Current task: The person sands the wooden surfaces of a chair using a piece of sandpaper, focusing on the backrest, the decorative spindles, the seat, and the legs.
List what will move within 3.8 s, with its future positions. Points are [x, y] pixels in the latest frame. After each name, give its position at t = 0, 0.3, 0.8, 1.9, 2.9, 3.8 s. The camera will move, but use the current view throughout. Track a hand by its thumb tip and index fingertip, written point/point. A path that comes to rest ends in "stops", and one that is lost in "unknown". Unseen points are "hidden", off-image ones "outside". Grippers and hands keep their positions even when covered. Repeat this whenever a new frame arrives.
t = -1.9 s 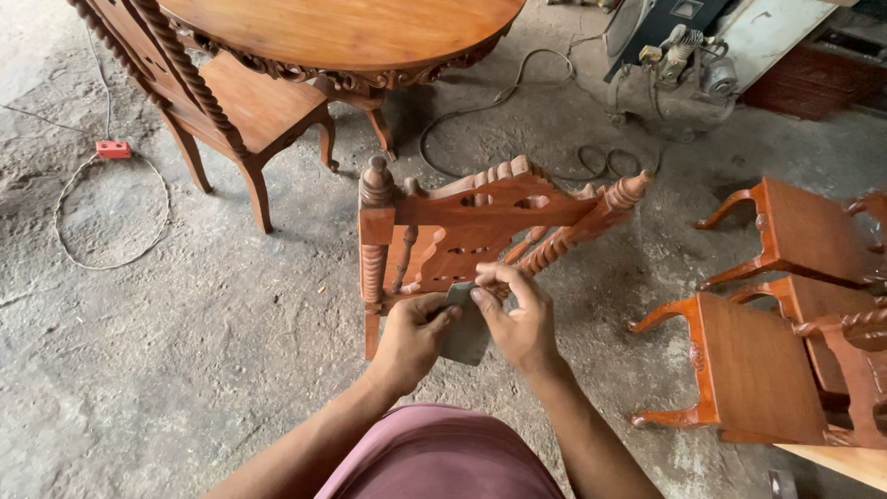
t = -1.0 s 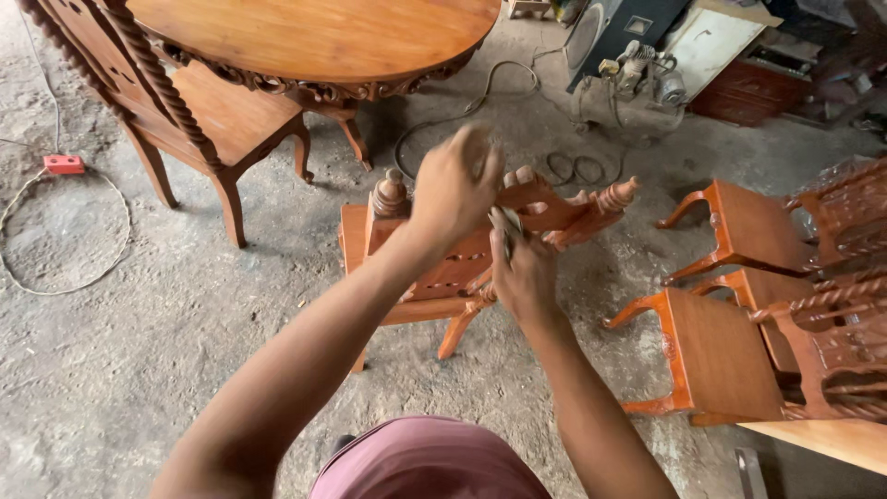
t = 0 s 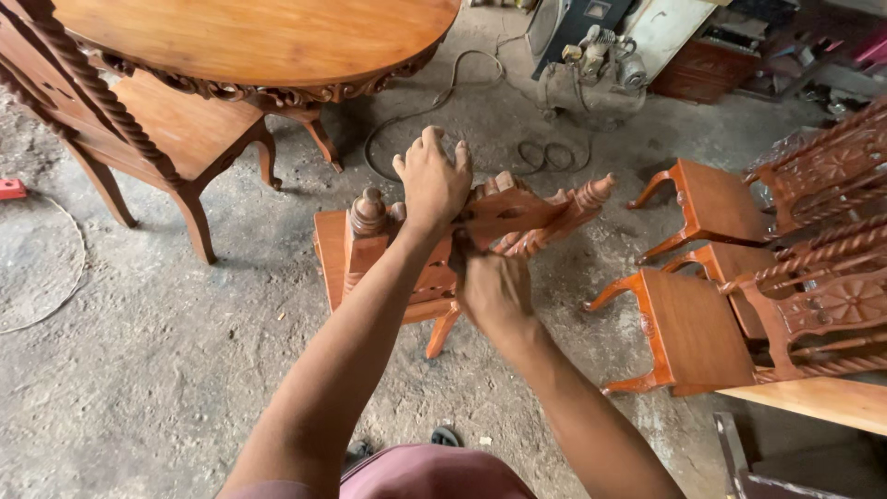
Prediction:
grey sandpaper piece: [459, 255] [455, 236] [468, 231] [502, 235] [518, 220] [519, 166]
carved wooden chair with twisted posts: [441, 263] [439, 264] [432, 268] [450, 259] [445, 265] [460, 246]
left hand: [461, 145]/[439, 132] [461, 147]/[438, 134] [461, 153]/[438, 144] [464, 152]/[446, 144] [464, 153]/[445, 154] [377, 146]/[375, 166]
right hand: [472, 258]/[468, 232] [474, 241]/[471, 220] [433, 232]/[433, 219] [518, 244]/[518, 220] [496, 229]/[506, 237] [533, 184]/[534, 160]

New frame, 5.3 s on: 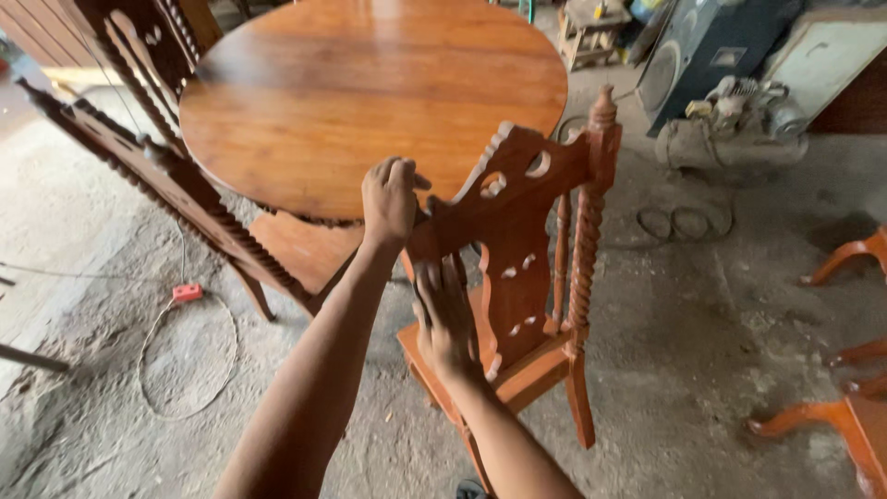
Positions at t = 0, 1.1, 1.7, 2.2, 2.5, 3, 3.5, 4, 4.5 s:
grey sandpaper piece: [432, 270] [535, 157] [570, 135] [569, 186] [535, 130] [542, 120] [461, 206] [483, 275] [551, 266]
carved wooden chair with twisted posts: [510, 277] [526, 268] [519, 250] [513, 248] [516, 247] [493, 248] [516, 263] [517, 255] [523, 270]
left hand: [404, 160]/[414, 181] [395, 161]/[404, 181] [389, 155]/[397, 177] [392, 153]/[402, 175] [390, 158]/[398, 180] [380, 147]/[383, 165] [387, 157]/[389, 173] [376, 135]/[376, 152] [464, 148]/[440, 121]
right hand: [416, 297]/[420, 268] [524, 178]/[540, 155] [557, 164]/[567, 142] [554, 189]/[563, 164] [510, 153]/[528, 128] [514, 146]/[528, 121] [452, 246]/[444, 218] [472, 299]/[458, 294] [538, 273]/[531, 271]

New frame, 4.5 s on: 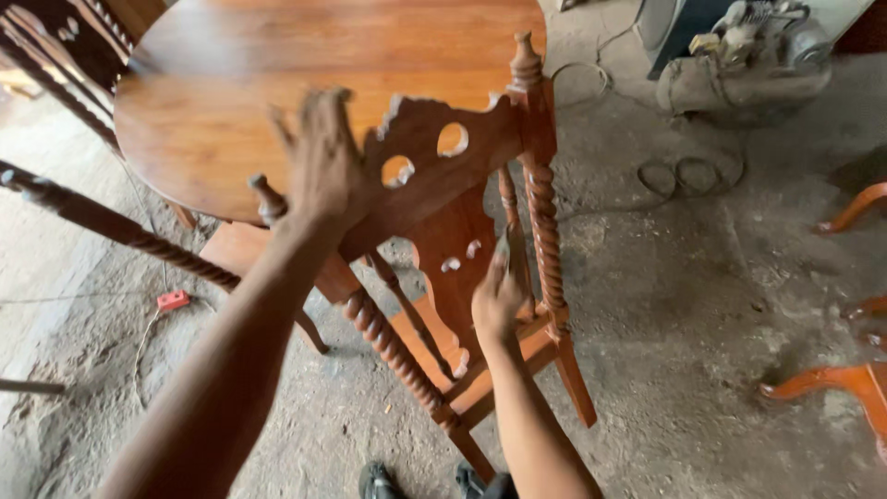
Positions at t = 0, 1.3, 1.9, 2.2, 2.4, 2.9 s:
grey sandpaper piece: [504, 249] [561, 257] [519, 231] [551, 308] [540, 222] [546, 220]
carved wooden chair with twisted posts: [455, 263] [472, 249] [470, 255] [474, 250] [474, 256] [458, 257]
left hand: [370, 132]/[341, 101] [415, 132]/[376, 145] stops
right hand: [489, 260]/[485, 257] [554, 241]/[562, 229] [504, 248]/[517, 223] [542, 303]/[545, 291] [541, 220]/[541, 207] [534, 230]/[537, 214]

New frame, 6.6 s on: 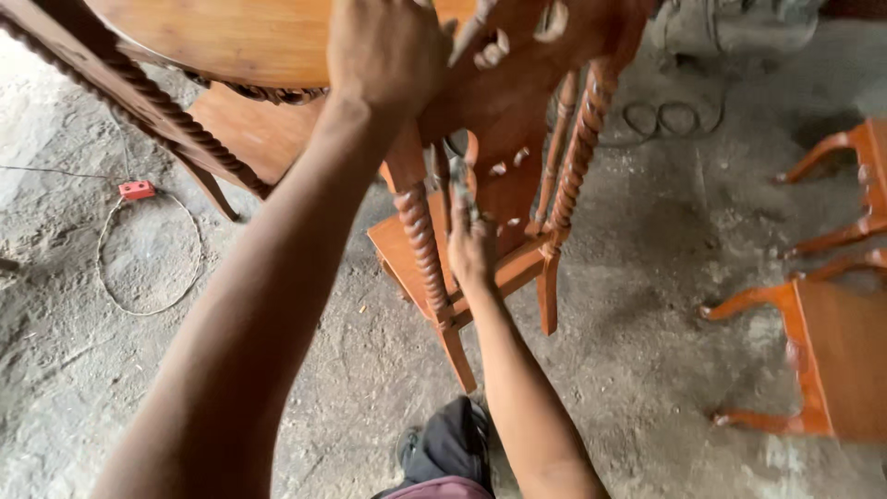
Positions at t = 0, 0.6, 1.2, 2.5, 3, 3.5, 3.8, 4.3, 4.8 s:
grey sandpaper piece: [460, 183] [439, 232] [475, 189] [465, 295] [525, 135] [511, 200] [516, 278] [529, 286] [542, 218]
carved wooden chair with twisted posts: [499, 173] [496, 171] [499, 180] [497, 181] [577, 161] [573, 173] [566, 178] [584, 175] [586, 177]
left hand: [452, 23]/[416, 11] [434, 16]/[403, 22] [420, 38]/[412, 53] [418, 45]/[406, 46] [448, 32]/[407, 40] [455, 50]/[407, 58] [450, 54]/[394, 63] [462, 62]/[416, 75] [461, 45]/[411, 52]
right hand: [464, 212]/[458, 202] [438, 232]/[437, 213] [492, 199]/[473, 171] [468, 312]/[460, 296] [494, 155]/[524, 125] [491, 210]/[504, 195] [505, 278]/[512, 256] [532, 280]/[540, 271] [537, 223]/[557, 209]

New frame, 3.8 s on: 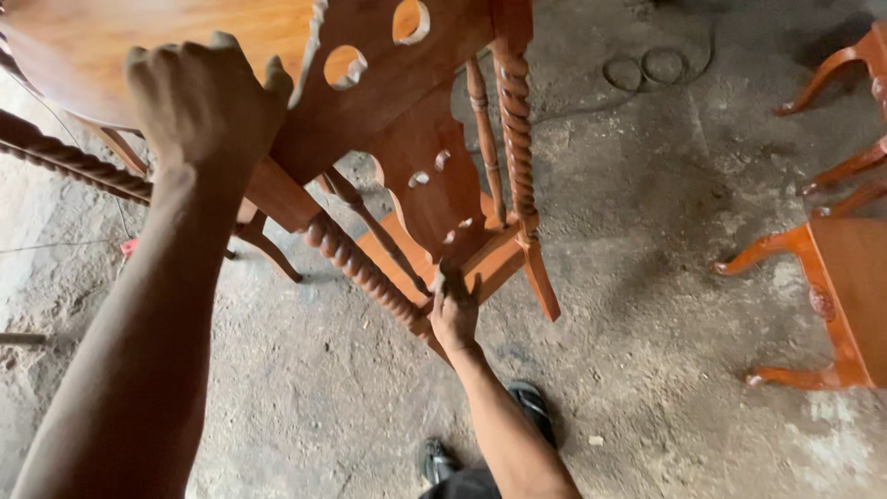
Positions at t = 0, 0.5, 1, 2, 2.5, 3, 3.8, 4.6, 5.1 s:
grey sandpaper piece: [446, 277] [477, 279] [466, 210] [469, 246] [462, 194] [344, 236] [444, 278] [238, 466] outside
carved wooden chair with twisted posts: [427, 177] [438, 176] [431, 181] [428, 182] [418, 172] [416, 181] [428, 282] [435, 270] [435, 270]
left hand: [282, 72]/[224, 94] [291, 79]/[242, 103] [279, 63]/[219, 83] [281, 68]/[228, 104] [261, 65]/[221, 88] [205, 49]/[203, 73] [259, 222]/[269, 224] outside/[220, 431] outside/[386, 497]
right hand: [434, 279]/[439, 256] [479, 273]/[488, 261] [461, 217]/[481, 198] [466, 241]/[483, 235] [471, 193]/[476, 182] [346, 244]/[333, 228] [470, 273]/[447, 288] [265, 487]/[252, 482] outside

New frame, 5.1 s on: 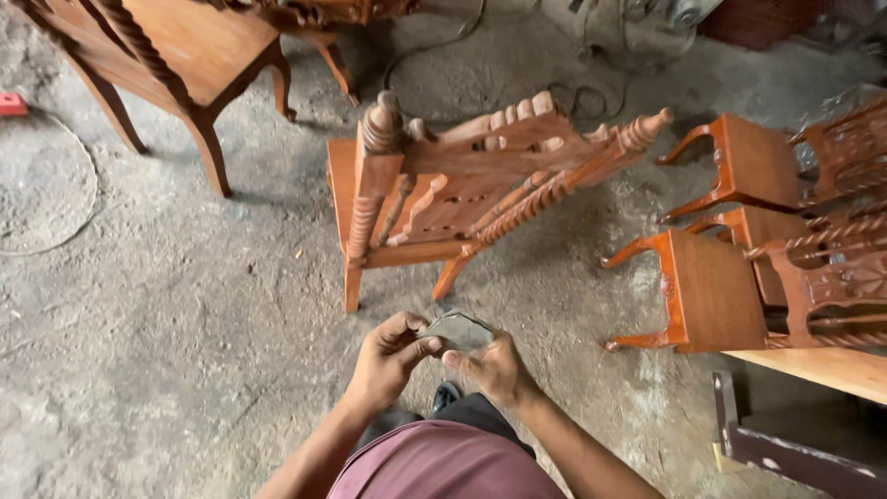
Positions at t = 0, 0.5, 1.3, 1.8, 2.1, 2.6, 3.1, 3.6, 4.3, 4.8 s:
grey sandpaper piece: [457, 333] [567, 300] [559, 169] [535, 199] [526, 209] [551, 232] [583, 202] [624, 159] [637, 115] [582, 200]
carved wooden chair with twisted posts: [450, 201] [450, 201] [456, 182] [491, 182] [497, 185] [515, 190] [530, 180] [558, 153] [567, 145] [569, 160]
left hand: [434, 342]/[430, 337] [570, 314]/[561, 309] [553, 185]/[558, 156] [540, 205]/[537, 186] [533, 210]/[525, 192] [558, 228]/[553, 223] [591, 205]/[582, 197] [626, 164]/[617, 159] [606, 131]/[594, 99] [615, 181]/[603, 142]
right hand: [445, 357]/[436, 335] [579, 301]/[574, 303] [607, 82]/[599, 93] [656, 90]/[645, 103] [648, 95]/[638, 107] [641, 94]/[633, 103] [619, 105]/[610, 109] [661, 132]/[641, 99] [642, 108]/[613, 96] [579, 197]/[571, 180]

